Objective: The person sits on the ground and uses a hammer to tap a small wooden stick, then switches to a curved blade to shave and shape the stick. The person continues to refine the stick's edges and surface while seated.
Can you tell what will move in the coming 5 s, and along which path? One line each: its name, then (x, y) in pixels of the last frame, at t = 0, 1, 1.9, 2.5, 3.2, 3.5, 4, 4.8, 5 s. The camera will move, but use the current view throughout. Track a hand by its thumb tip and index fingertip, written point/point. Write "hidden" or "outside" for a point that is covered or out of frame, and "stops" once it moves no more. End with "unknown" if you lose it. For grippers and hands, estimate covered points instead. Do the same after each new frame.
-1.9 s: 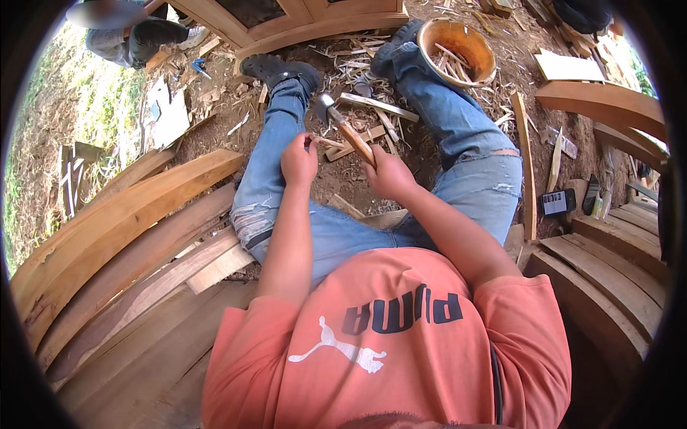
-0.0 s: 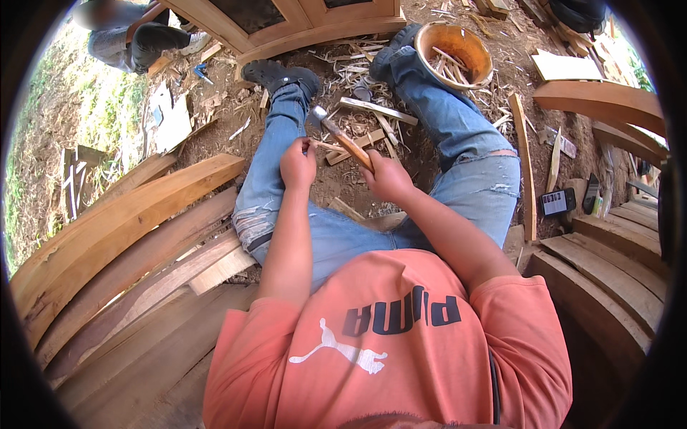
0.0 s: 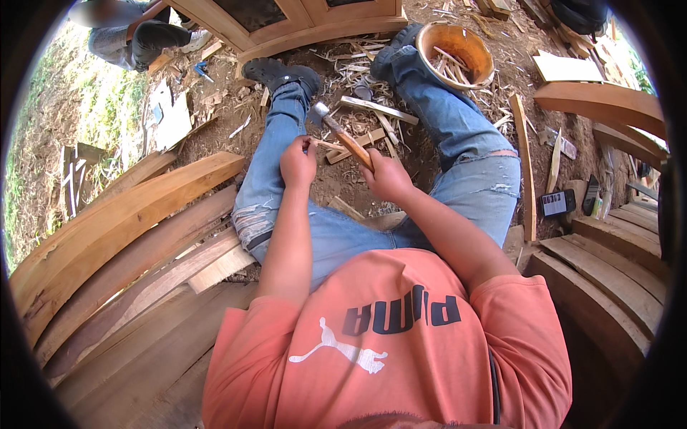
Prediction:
wooden-handled hatchet: (348, 140) (351, 143) (355, 153) (361, 128) (354, 148) (354, 151) (358, 151) (352, 139) (360, 155)
left hand: (313, 143)/(309, 139) (314, 141)/(310, 139) (315, 140)/(311, 136) (322, 142)/(318, 139) (316, 137)/(313, 134) (322, 143)/(317, 138) (308, 139)/(294, 127) (322, 139)/(306, 123) (333, 145)/(325, 132)

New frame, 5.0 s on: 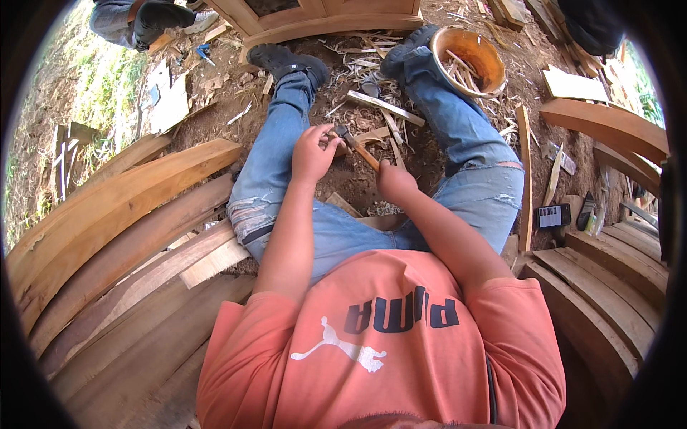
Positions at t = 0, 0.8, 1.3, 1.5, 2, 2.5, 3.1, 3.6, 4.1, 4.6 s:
wooden-handled hatchet: (362, 152) (360, 131) (358, 140) (359, 132) (360, 128) (362, 135) (354, 138) (359, 148) (368, 149) (371, 147)
left hand: (337, 140)/(329, 127) (324, 135)/(317, 138) (314, 133)/(308, 137) (316, 133)/(309, 138) (316, 134)/(310, 137) (317, 133)/(311, 137) (319, 134)/(312, 136) (320, 134)/(314, 137) (318, 135)/(313, 136) (330, 138)/(325, 135)
right hand: (378, 173)/(384, 172) (372, 165)/(382, 161) (369, 169)/(379, 166) (367, 165)/(376, 160) (368, 159)/(377, 156) (370, 165)/(379, 162) (368, 166)/(379, 161) (374, 174)/(384, 169) (381, 175)/(390, 171) (381, 172)/(388, 169)

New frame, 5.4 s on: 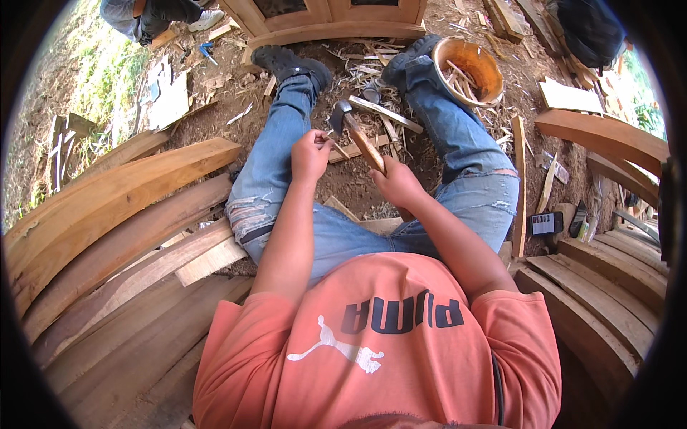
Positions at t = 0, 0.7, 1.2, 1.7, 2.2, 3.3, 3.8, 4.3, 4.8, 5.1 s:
small thin wooden stick: (336, 147) (336, 143) (333, 142) (330, 142) (322, 139) (332, 143) (331, 143) (319, 137) (328, 141) (335, 141)
left hand: (332, 139)/(325, 136) (329, 136)/(324, 134) (324, 138)/(320, 135) (323, 137)/(318, 135) (319, 137)/(314, 135) (322, 136)/(317, 135) (321, 135)/(315, 135) (318, 135)/(312, 135) (323, 137)/(317, 136) (327, 138)/(322, 135)

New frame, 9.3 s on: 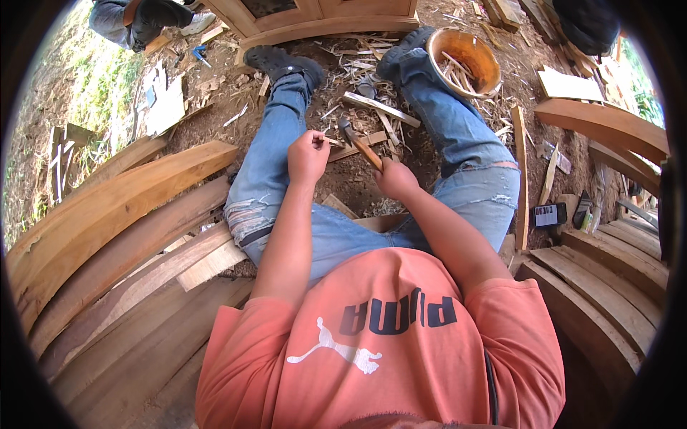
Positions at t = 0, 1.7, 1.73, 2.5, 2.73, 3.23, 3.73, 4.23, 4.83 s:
wooden-handled hatchet: (364, 148) (365, 150) (364, 150) (358, 144) (359, 142) (360, 146) (362, 150) (360, 150) (350, 142)
small thin wooden stick: (332, 142) (317, 142) (316, 142) (331, 142) (331, 143) (327, 142) (326, 143) (321, 141) (330, 143)
left hand: (326, 140)/(321, 137) (299, 138)/(295, 134) (299, 139)/(294, 134) (319, 142)/(317, 136) (320, 141)/(317, 136) (317, 141)/(312, 136) stops

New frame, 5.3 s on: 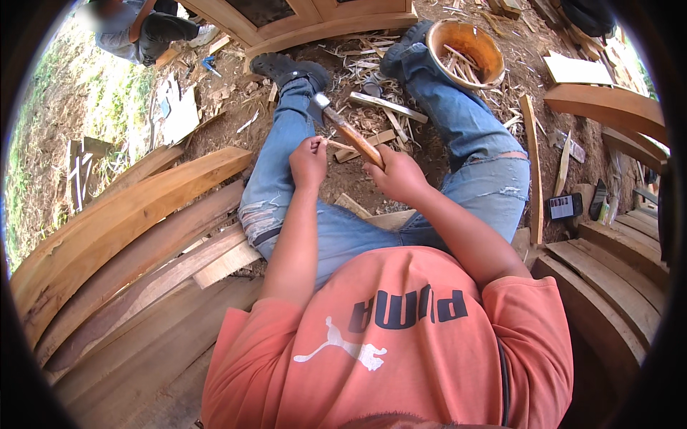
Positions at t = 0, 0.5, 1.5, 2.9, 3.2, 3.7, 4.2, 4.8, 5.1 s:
wooden-handled hatchet: (355, 138) (369, 140) (357, 145) (361, 139) (360, 145) (356, 143) (361, 139) stops

